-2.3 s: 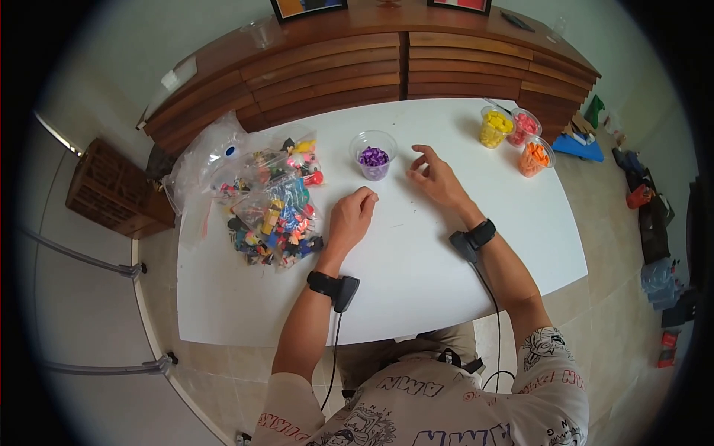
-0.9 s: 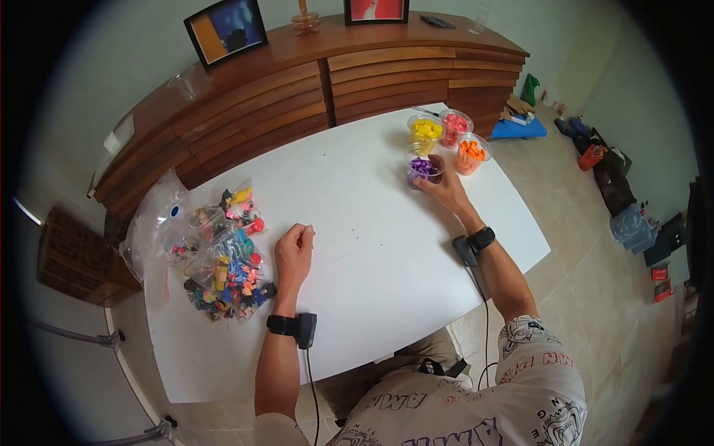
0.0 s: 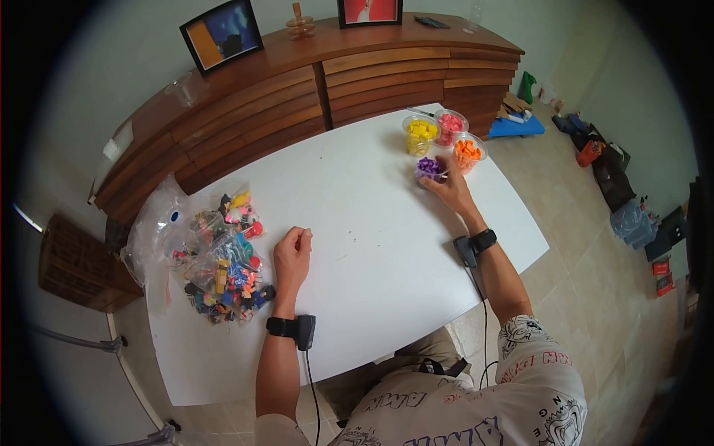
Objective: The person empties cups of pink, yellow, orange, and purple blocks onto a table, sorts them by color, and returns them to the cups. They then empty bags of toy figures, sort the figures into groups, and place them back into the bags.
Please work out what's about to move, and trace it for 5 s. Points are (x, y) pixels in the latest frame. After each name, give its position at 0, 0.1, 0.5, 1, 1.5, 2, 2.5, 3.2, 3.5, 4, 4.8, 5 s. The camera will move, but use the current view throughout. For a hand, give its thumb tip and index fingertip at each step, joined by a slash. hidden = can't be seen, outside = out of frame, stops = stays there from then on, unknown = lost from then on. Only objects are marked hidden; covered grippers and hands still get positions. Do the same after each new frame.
clear cup of purple blocks: (431, 168) (402, 183) (323, 227) (315, 221) (274, 173) (270, 168) stops
clear cup of orange blocks: (467, 154) (467, 154) (467, 154) (467, 153) (329, 163) (310, 151) stops
clear cup of yellow blocks: (421, 135) (421, 135) (421, 135) (421, 135) (421, 135) (421, 135) (421, 135) (372, 131) (350, 129) stops
clear cup of pink blocks: (450, 127) (450, 127) (450, 127) (450, 127) (450, 127) (450, 127) (450, 127) (408, 126) (387, 118) stops
left hand: (308, 231)/(308, 240) (310, 231)/(307, 237) (335, 251)/(302, 213) (329, 236)/(302, 212) (292, 176)/(263, 174) (288, 172)/(253, 170) (334, 193)/(298, 184) (384, 141)/(361, 133) (364, 140)/(340, 134) (377, 190)/(342, 169) (296, 177)/(257, 180) (289, 169)/(256, 172)
right hand: (422, 178)/(437, 156) (397, 200)/(408, 172) (361, 234)/(356, 194) (459, 163)/(470, 148) (328, 180)/(339, 154) (308, 167)/(319, 143) (468, 139)/(473, 129) (402, 142)/(411, 125) (380, 132)/(393, 118) (391, 154)/(409, 129) (305, 167)/(326, 138) (304, 165)/(321, 142)

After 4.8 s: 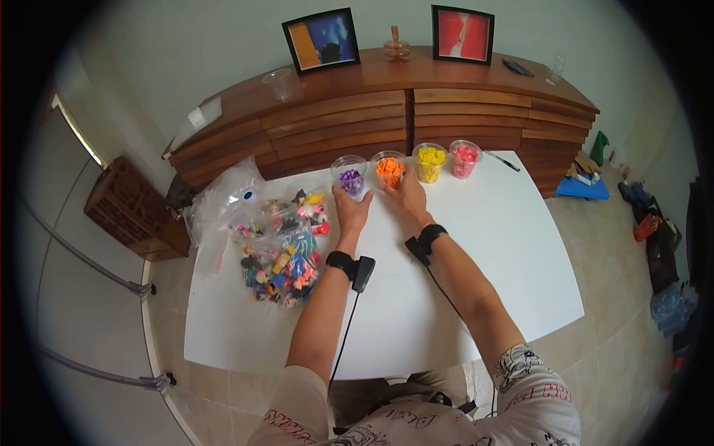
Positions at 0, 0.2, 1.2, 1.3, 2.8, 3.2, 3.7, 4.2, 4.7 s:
clear zip bag for blue, black and yellow figures: (289, 270) (289, 270) (289, 270) (293, 270) (454, 251) (472, 219) (481, 184) (400, 254) (229, 308)
left hand: (372, 192)/(335, 185) (366, 183)/(336, 177) (273, 266)/(264, 262) (275, 278)/(263, 274) (441, 273)/(434, 273) (459, 189)/(451, 193) (456, 147)/(444, 156) (390, 230)/(395, 225) (214, 291)/(212, 276)
right hand: (382, 185)/(407, 162) (381, 182)/(401, 165) (423, 268)/(420, 258) (402, 277)/(395, 266) (473, 284)/(478, 284) (502, 196)/(502, 204) (507, 154)/(508, 164) (452, 303)/(453, 298) (486, 296)/(484, 292)

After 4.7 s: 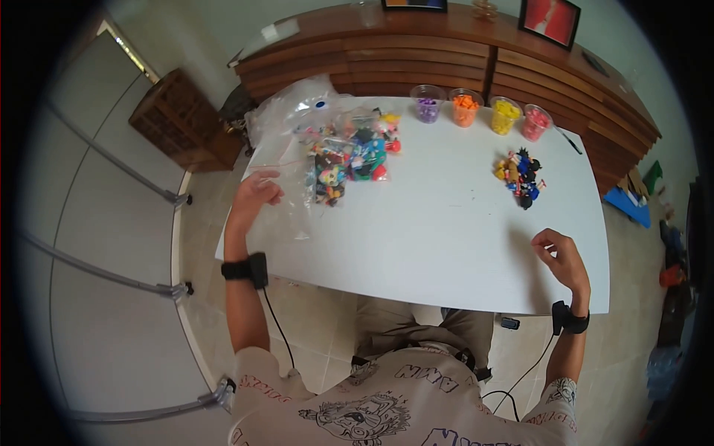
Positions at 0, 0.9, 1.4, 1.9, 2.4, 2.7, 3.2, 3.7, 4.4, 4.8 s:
clear zip bag for blue, black and yellow figures: (284, 201) (278, 214) stops
clear zip bag for teal and multicolored figures: (328, 175) (328, 175) (328, 175) (328, 175) (328, 175) (328, 175) (356, 197) (507, 188) (505, 189) (514, 173)
pile of loose colorful toy figures: (520, 176) (520, 176) (535, 172) (541, 175) (538, 175) (550, 176) stops
left hand: (272, 182)/(272, 169) (344, 196)/(332, 165) (444, 211)/(446, 182) (497, 194)/(491, 164) (491, 213)/(495, 186) (331, 176)/(295, 154) (359, 212)/(333, 183) (482, 211)/(474, 173) (474, 200)/(470, 198) (496, 152)/(488, 152)
right hand: (539, 248)/(537, 244) (530, 202)/(543, 174) (547, 196)/(556, 172) (554, 194)/(571, 182) (548, 196)/(561, 179) (466, 213)/(468, 184) (387, 240)/(390, 203) (509, 224)/(527, 200) (503, 233)/(506, 237) (529, 177)/(539, 186)

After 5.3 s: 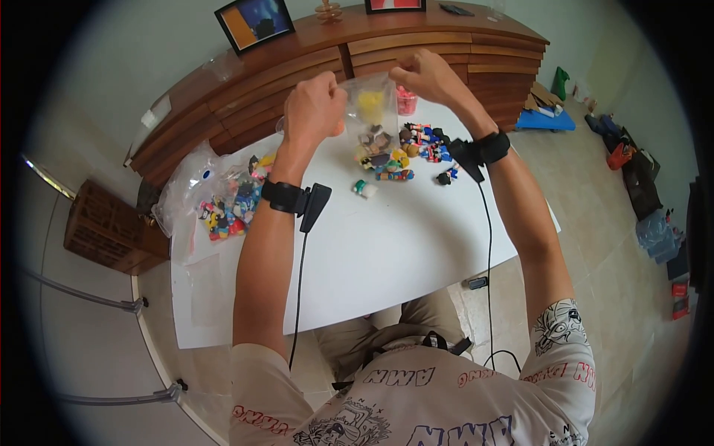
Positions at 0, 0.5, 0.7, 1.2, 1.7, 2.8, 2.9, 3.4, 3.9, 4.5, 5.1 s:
clear zip bag for teal and multicolored figures: (370, 117) (309, 204) (223, 266) (210, 283) stops
pile of loose colorful toy figures: (413, 153) (413, 153) (413, 153) (413, 153) (397, 153) (409, 153) (409, 153) (414, 152) (413, 149) (411, 153) (402, 156)
left hand: (341, 96)/(334, 101) (291, 203)/(294, 182) (221, 265)/(211, 239) (230, 292)/(212, 278) (295, 213)/(297, 206) (371, 144)/(361, 130) (367, 147)/(355, 135) (403, 169)/(392, 144) (392, 187)/(388, 158) (399, 191)/(405, 179) (327, 200)/(320, 182)
right hand: (390, 74)/(404, 81) (350, 249)/(356, 238) (367, 238)/(364, 232) (378, 211)/(375, 205) (339, 185)/(327, 161) (438, 169)/(442, 148) (435, 170)/(442, 147) (434, 148)/(439, 128) (409, 180)/(402, 156) (448, 164)/(446, 158) (439, 181)/(433, 166)

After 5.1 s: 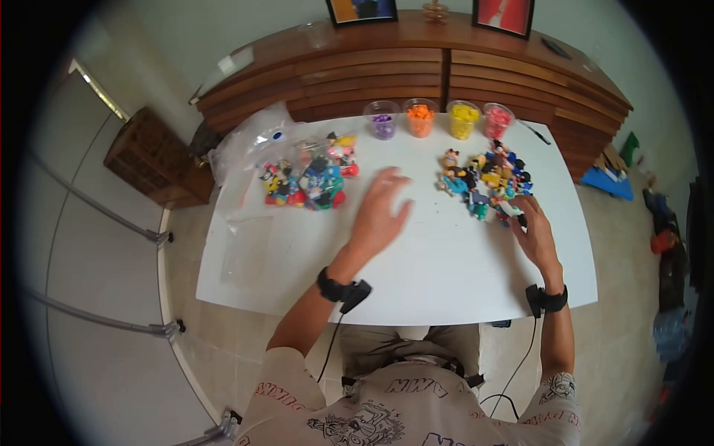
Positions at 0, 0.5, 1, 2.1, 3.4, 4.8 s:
clear zip bag for green, blue and red figures: (322, 182) (321, 178) (444, 188) (487, 131) (247, 239) (249, 243)
left hand: (408, 204)/(407, 184) (319, 210)/(308, 195) (421, 210)/(419, 192) (471, 97)/(465, 93) (275, 252)/(261, 229) (493, 243)/(505, 205)
right hand: (514, 219)/(513, 203) (334, 199)/(344, 184) (455, 205)/(456, 199) (524, 101)/(516, 101) (475, 190)/(480, 159) (505, 198)/(512, 170)

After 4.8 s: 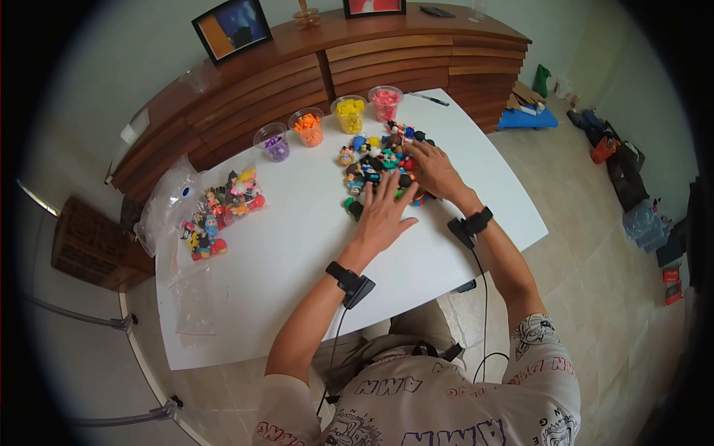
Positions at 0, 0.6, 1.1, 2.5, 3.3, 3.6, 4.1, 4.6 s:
clear zip bag for red, yellow and blue figures: (203, 235) (203, 235) (201, 234) (343, 143) (332, 124) (329, 126) (320, 124) (287, 150)
left hand: (413, 221)/(411, 181) (260, 205)/(222, 188) (216, 234)/(174, 232) (330, 130)/(326, 141) (306, 84)/(300, 95) (303, 90)/(296, 100) (292, 101)/(287, 101) (261, 127)/(250, 126)
right hand: (412, 174)/(409, 144) (446, 189)/(445, 161) (370, 222)/(357, 193) (353, 117)/(365, 121) (336, 66)/(349, 78) (330, 72)/(348, 84) (349, 134)/(356, 130) (317, 139)/(314, 144)

